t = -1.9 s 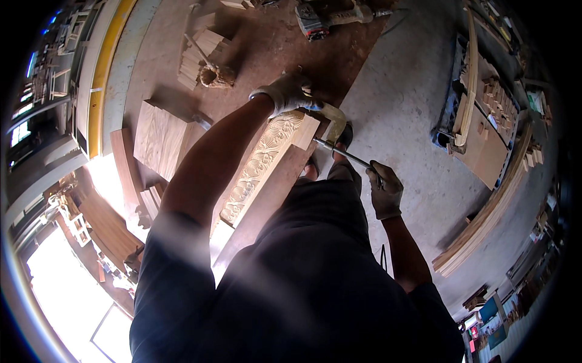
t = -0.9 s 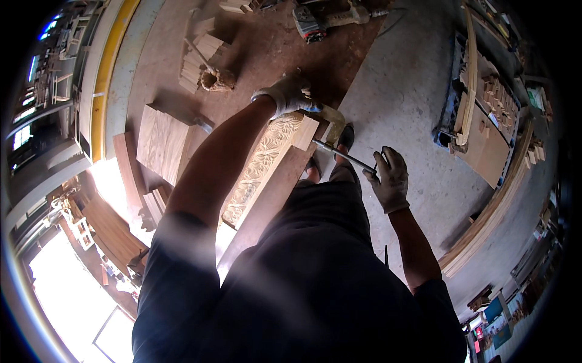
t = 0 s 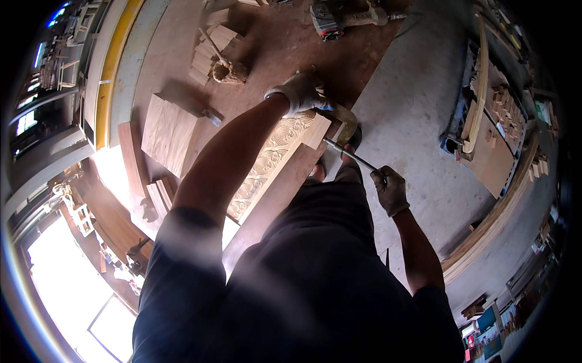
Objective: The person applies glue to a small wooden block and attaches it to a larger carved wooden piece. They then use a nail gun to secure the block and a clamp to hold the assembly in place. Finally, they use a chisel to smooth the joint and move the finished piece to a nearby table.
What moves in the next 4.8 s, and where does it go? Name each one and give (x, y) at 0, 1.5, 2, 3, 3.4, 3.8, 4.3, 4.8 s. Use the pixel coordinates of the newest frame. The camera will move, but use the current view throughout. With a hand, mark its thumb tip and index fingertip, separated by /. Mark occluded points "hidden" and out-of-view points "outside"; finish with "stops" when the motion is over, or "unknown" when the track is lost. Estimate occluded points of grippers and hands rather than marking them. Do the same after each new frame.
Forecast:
long carved wooden piece with attached block: (268, 163) (241, 194) (244, 198) (248, 180) (281, 128) (284, 126) (283, 131) (276, 142)
C-clamp with yellow label: (342, 113) (328, 99) (337, 99) (326, 99) (307, 93) (307, 95) (311, 94) (314, 96)
left hand: (329, 107)/(317, 96) (294, 144)/(272, 121) (299, 167)/(269, 136) (319, 154)/(296, 108) (358, 117)/(345, 108) (363, 115)/(345, 114) (357, 113)/(349, 113) (365, 110)/(347, 115)
right hand: (372, 173)/(377, 178) (380, 160)/(377, 168) (385, 163)/(382, 174) (388, 163)/(374, 170) (385, 168)/(369, 172) (383, 169)/(369, 180) (372, 178)/(376, 177) (390, 161)/(381, 182)

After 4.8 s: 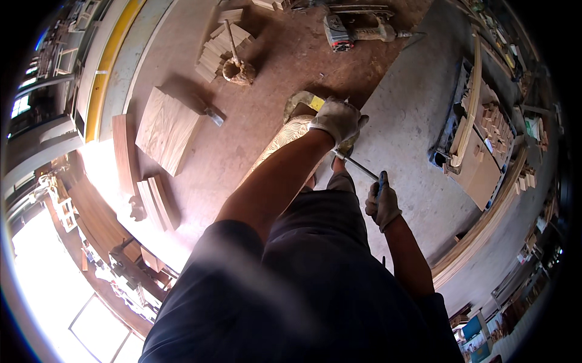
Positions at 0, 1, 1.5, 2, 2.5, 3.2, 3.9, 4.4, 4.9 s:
long carved wooden piece with attached block: (277, 145) (258, 171) (257, 173) (259, 166) (270, 165) (266, 178) (266, 178) (261, 176) (276, 168)
C-clamp with yellow label: (316, 103) (319, 103) (319, 103) (319, 102) (327, 106) (338, 105) (337, 104) (332, 99) (358, 90)
left hand: (366, 120)/(348, 124) (366, 120)/(351, 123) (361, 121)/(354, 123) (356, 120)/(355, 118) (277, 186)/(252, 158) (275, 194)/(248, 172) (275, 194)/(247, 170) (270, 199)/(244, 170) (264, 201)/(265, 178)
right hand: (386, 170)/(377, 190) (385, 168)/(375, 192) (385, 167)/(377, 191) (384, 166)/(375, 190) (383, 164)/(375, 177) (383, 169)/(383, 181) (385, 166)/(382, 178) (394, 169)/(389, 183) (443, 169)/(406, 171)

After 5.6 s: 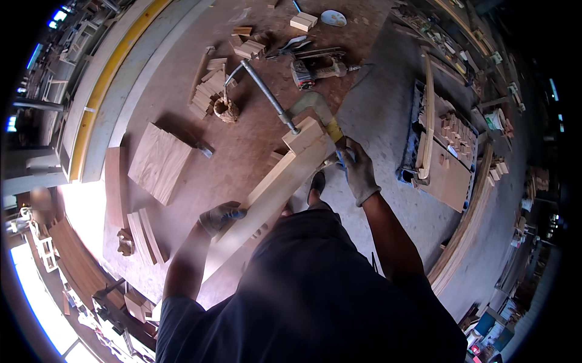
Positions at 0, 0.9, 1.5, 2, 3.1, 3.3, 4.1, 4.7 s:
long carved wooden piece with attached block: (269, 197) (267, 197) (250, 191) (247, 189) (248, 189) (250, 187) (235, 196) (235, 196)
C-clamp with yellow label: (333, 130) (333, 129) (313, 116) (298, 121) (304, 119) (305, 119) (299, 120) (299, 120)
wooden-handled chisel: (200, 145) (200, 145) (200, 145) (200, 145) (200, 145) (200, 145) (199, 143) (312, 155)
left hand: (243, 212)/(257, 214) (239, 206)/(259, 213) (257, 219)/(244, 195) (254, 209)/(232, 190) (262, 201)/(239, 186) (264, 200)/(240, 183) (215, 147)/(208, 153) (293, 190)/(290, 184)
right hand: (339, 152)/(343, 140) (346, 154)/(345, 142) (343, 151)/(337, 151) (368, 166)/(347, 177) (362, 157)/(350, 167) (360, 155)/(350, 166) (373, 165)/(369, 164) (305, 167)/(306, 167)

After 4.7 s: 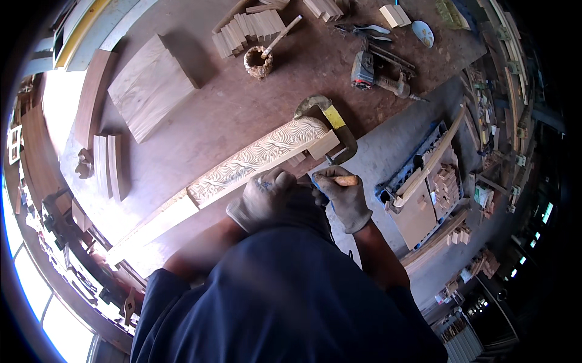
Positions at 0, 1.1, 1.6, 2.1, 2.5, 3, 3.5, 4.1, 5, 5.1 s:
wooden-handled chisel: (338, 181) (345, 132) (353, 130) (353, 149) (346, 138) (342, 137) (340, 140) stops
right hand: (318, 178)/(317, 175) (337, 136)/(339, 131) (344, 133)/(343, 129) (336, 154)/(335, 152) (339, 141)/(340, 133) (334, 142)/(336, 133) stops

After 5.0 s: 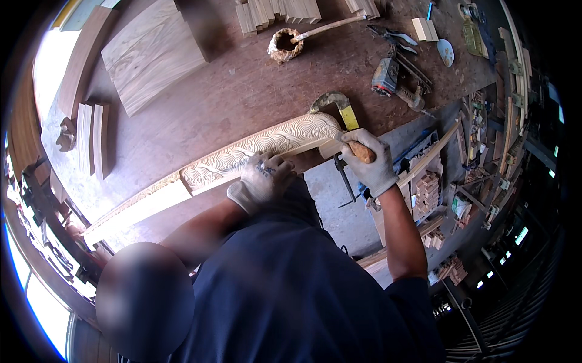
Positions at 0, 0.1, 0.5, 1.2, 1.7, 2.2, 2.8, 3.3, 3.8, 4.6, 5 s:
wooden-handled chisel: (356, 148) (357, 148) (360, 148) (346, 172) (382, 168) (364, 155) (355, 150) (359, 146) stops
left hand: (293, 177)/(289, 170) (293, 176)/(289, 170) (291, 176)/(289, 168) (301, 167)/(307, 163) (286, 171)/(280, 171) (288, 173)/(283, 169) stops
right hand: (345, 148)/(347, 139) (345, 148)/(347, 139) (352, 144)/(352, 138) (329, 168)/(322, 163) (368, 161)/(364, 159) (354, 152)/(356, 141) (344, 152)/(345, 139) (348, 150)/(346, 136) stops

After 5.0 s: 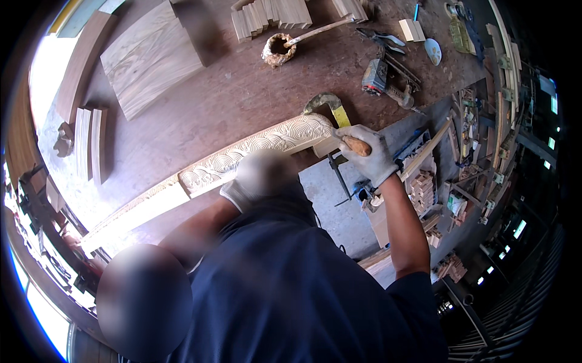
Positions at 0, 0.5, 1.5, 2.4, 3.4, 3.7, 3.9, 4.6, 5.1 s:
wooden-handled chisel: (352, 143) (351, 144) (347, 145) (347, 166) (351, 147) (353, 141) (352, 145) (352, 139) (332, 174)
left hand: (286, 174)/(282, 169) (284, 174)/(281, 169) (284, 174)/(283, 167) (297, 179)/(303, 165) (288, 182)/(290, 173) (288, 182)/(291, 173) (290, 180)/(292, 171) (292, 178)/(295, 169) (290, 186)/(296, 169)
right hand: (342, 146)/(341, 133) (341, 147)/(339, 134) (340, 146)/(337, 134) (327, 168)/(325, 166) (341, 148)/(340, 135) (343, 144)/(341, 132) (343, 146)/(341, 134) (342, 142)/(339, 134) (318, 175)/(314, 173)

